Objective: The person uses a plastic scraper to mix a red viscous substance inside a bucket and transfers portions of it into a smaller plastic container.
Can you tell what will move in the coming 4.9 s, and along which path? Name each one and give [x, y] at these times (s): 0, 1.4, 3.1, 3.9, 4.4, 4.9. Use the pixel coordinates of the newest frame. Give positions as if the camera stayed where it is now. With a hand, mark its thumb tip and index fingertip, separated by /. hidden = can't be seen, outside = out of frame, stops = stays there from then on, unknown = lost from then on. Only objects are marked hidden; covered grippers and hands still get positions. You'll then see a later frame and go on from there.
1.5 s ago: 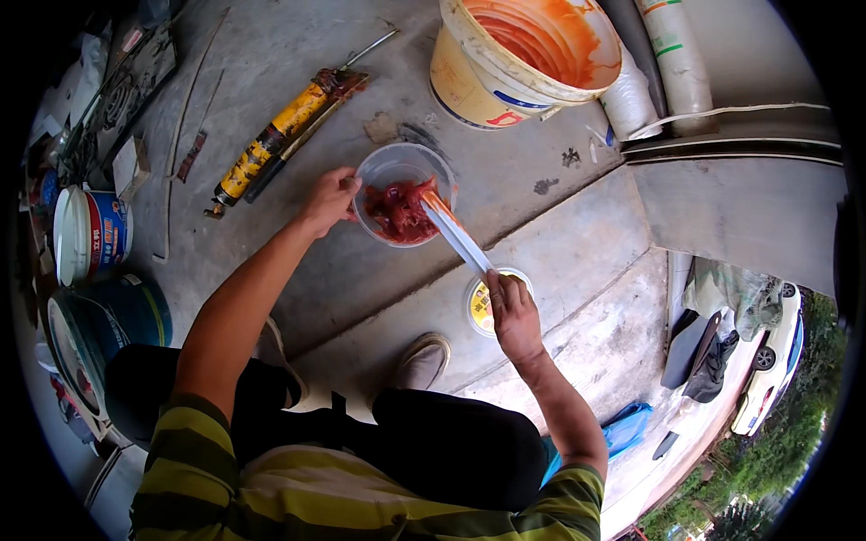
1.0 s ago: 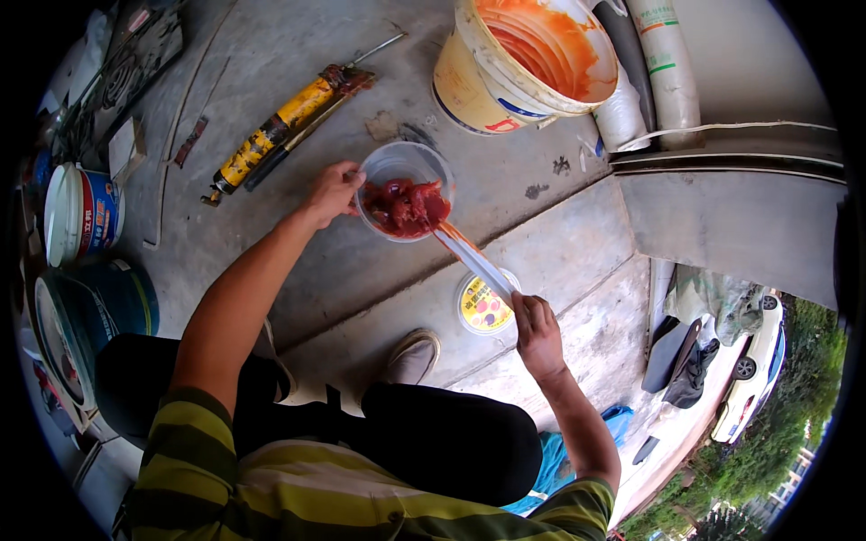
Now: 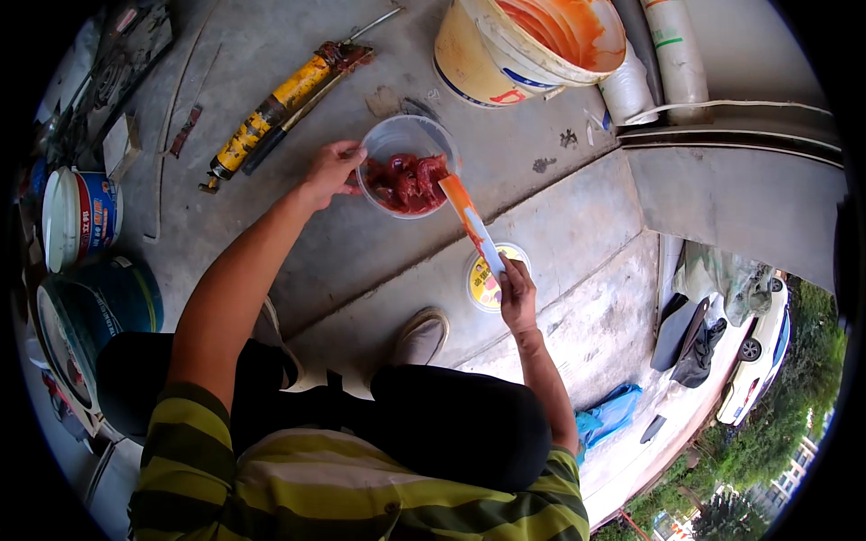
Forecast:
white plastic scraper: [476, 229] [372, 129] hidden [375, 23] [467, 36] [492, 132]
round lid with yellow label: [497, 277] [486, 280] [555, 290] [625, 502] outside [416, 460]
left hand: [366, 148]/[367, 146] [381, 168]/[388, 160] [315, 42]/[318, 46] outside [470, 49]/[477, 58] [477, 196]/[487, 191]
right hand: [506, 272]/[501, 253] [508, 273]/[524, 261] [571, 281]/[575, 274] [532, 501]/[539, 495] [560, 501]/[558, 499] [443, 470]/[447, 474]

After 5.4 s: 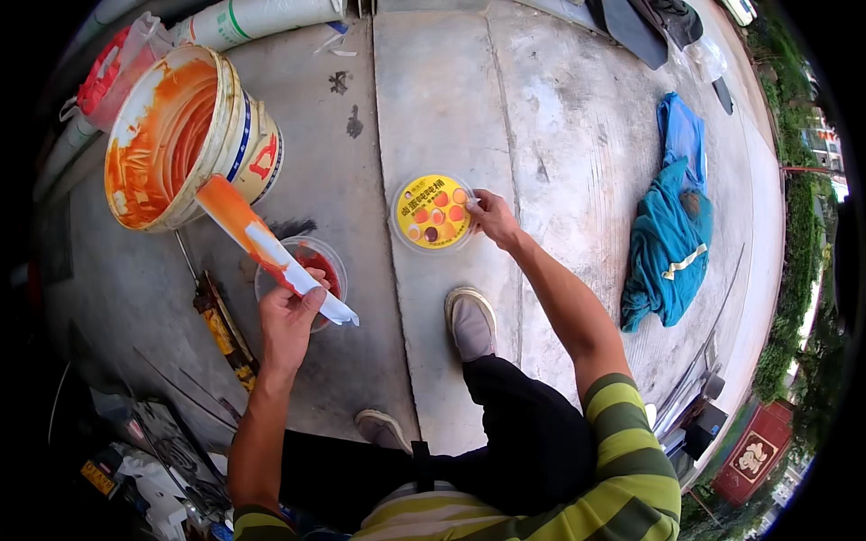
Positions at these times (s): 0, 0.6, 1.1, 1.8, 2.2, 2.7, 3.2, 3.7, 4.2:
white plastic scraper: [271, 252] [284, 229] [322, 152] [369, 109] [335, 111] [275, 50] [353, 70] [294, 46] [287, 48]
large cream bucket with orange-red paste: [189, 139] [189, 139] [189, 139] [228, 114] [264, 117] [271, 116] [298, 99] [294, 110] [284, 114]
left hand: [319, 285]/[319, 270] [344, 265]/[336, 247] [106, 251]/[138, 243] [135, 170]/[149, 165] [163, 153]/[169, 142] [176, 143]/[181, 131] [206, 94]/[209, 92] [201, 93]/[208, 92] [183, 97]/[192, 91]
right hand: [467, 200]/[465, 194] [362, 278]/[344, 264] [374, 219]/[359, 215] [426, 169]/[412, 164] [418, 136]/[413, 114] [345, 52]/[315, 35] [420, 81]/[405, 66] [361, 61]/[340, 50] [328, 64]/[322, 62]

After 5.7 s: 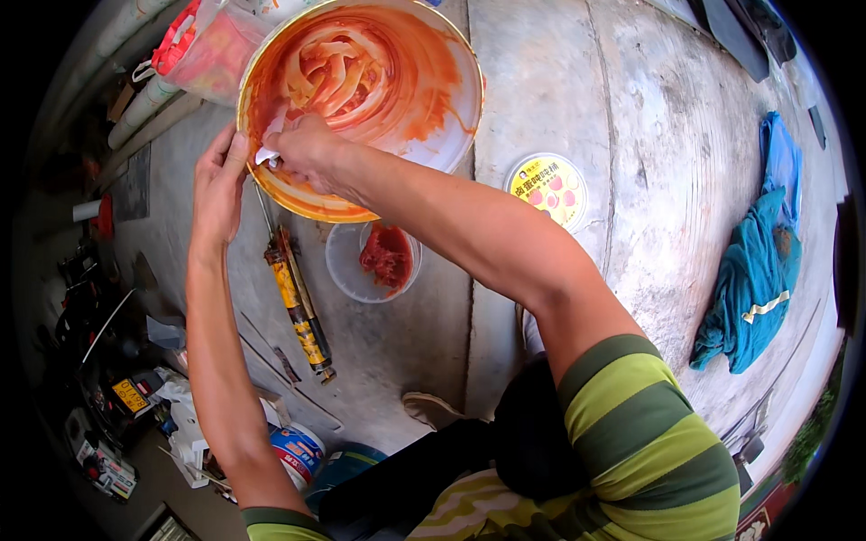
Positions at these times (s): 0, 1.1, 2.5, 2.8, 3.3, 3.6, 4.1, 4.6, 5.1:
white plastic scraper: [275, 139] [268, 107] [318, 179] [336, 175] [369, 179] [384, 182] [370, 249] [363, 254] [367, 243]
large cream bucket with orange-red paste: [360, 105] [362, 121] [295, 110] stops
left hand: [244, 127]/[255, 109] [244, 147]/[253, 125] [195, 158]/[219, 150] [271, 242]/[269, 232] [356, 282]/[356, 271] stops
right hand: [261, 130]/[265, 140] [269, 86]/[263, 98] [404, 240]/[384, 212] [405, 252]/[379, 223] [429, 238]/[418, 215] [426, 231]/[421, 209] [424, 240]/[411, 224] [424, 243]/[413, 233] [440, 233]/[429, 228]

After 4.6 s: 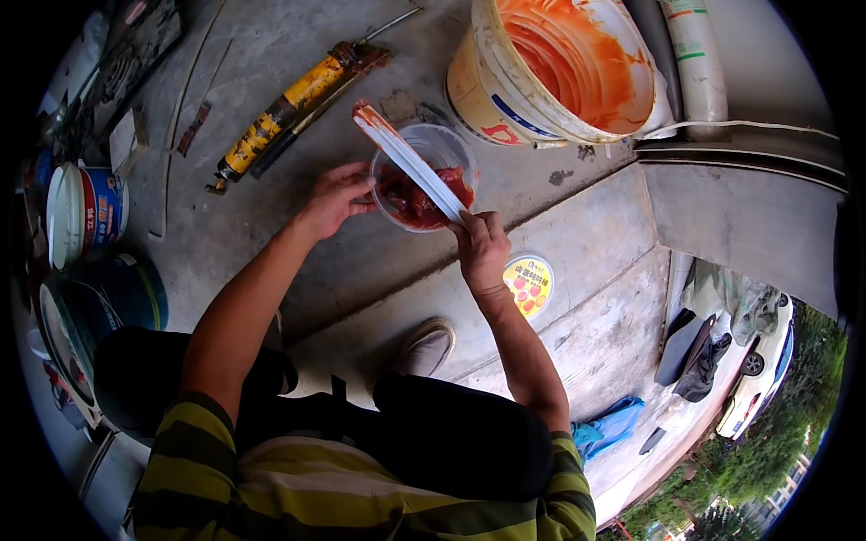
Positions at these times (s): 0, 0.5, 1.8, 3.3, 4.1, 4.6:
white plastic scraper: [410, 164] [421, 162] [513, 276] [439, 190] [485, 282] [485, 273]
right hand: [455, 220]/[465, 208] [469, 229]/[472, 219] [561, 321]/[561, 313] [482, 253]/[483, 239] [521, 340]/[519, 318] [500, 337]/[503, 322]

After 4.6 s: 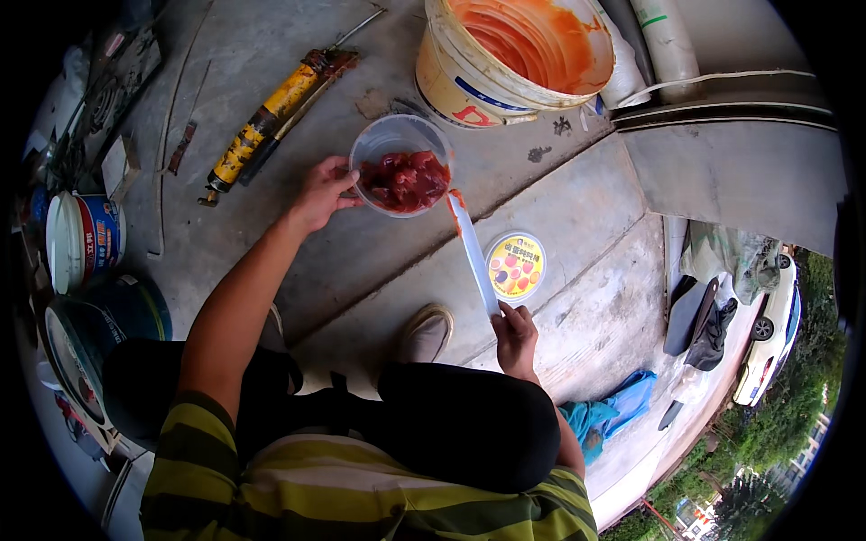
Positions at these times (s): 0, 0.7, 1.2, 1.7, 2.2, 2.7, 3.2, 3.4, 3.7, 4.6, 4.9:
white plastic scraper: [474, 253] [464, 256] [463, 241] [563, 235] [577, 222] [580, 204] [589, 204] [593, 203] [597, 201] [551, 94] [553, 93]
large cream bucket with orange-red paste: [514, 53] [514, 53] [514, 53] [514, 53] [519, 31] [529, 47] [542, 63] [559, 59] [581, 81] [565, 81] [570, 81]
left hand: [356, 167]/[359, 161] [355, 166]/[357, 159] [358, 161]/[361, 153] [364, 22]/[366, 39] outside outside outside outside [553, 14]/outside [635, 21]/[610, 11] [640, 23]/[607, 14]
right hand: [496, 315]/[498, 299] [494, 316]/[489, 301] [499, 298]/[493, 277] [537, 294]/[541, 280] [555, 278]/[550, 270] [554, 267]/[550, 259] unknown

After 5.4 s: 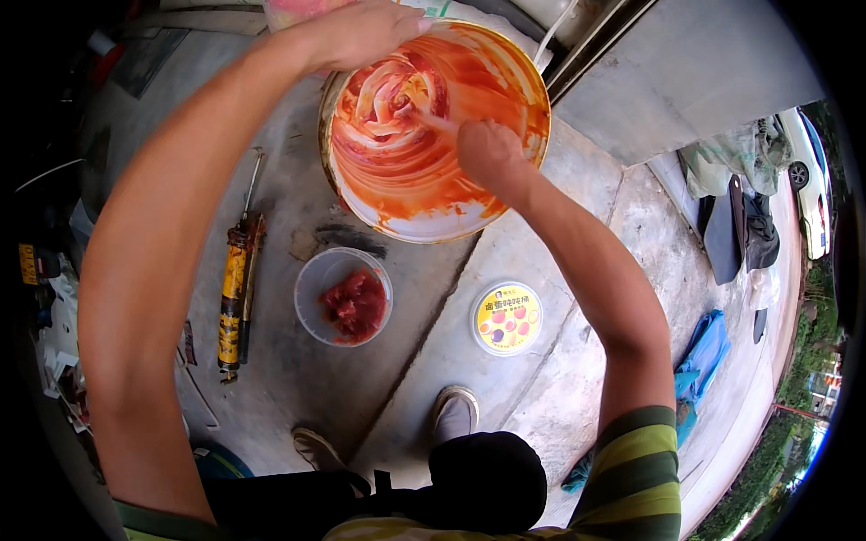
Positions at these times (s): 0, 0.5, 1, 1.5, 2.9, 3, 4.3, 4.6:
white plastic scraper: [436, 122] [434, 67] [455, 119] [429, 160] [437, 178] [436, 180] [410, 298] [427, 301]
large cream bucket with orange-red paste: [434, 130] [446, 125] [447, 129] [444, 130] [393, 102] [380, 100] [382, 118] [382, 118]
left hand: [423, 12]/[420, 20] [456, 18]/[440, 28] [459, 17]/[435, 27] [446, 23]/[416, 40] [312, 26]/[306, 40] [293, 32]/[287, 50] [314, 310]/[321, 300] [313, 296]/[321, 291]
right hand: [471, 143]/[452, 126] [467, 106]/[464, 95] [483, 152]/[476, 141] [471, 162]/[456, 150] [492, 227]/[477, 210] [497, 235]/[481, 215] [487, 325]/[464, 304] [501, 334]/[481, 312]

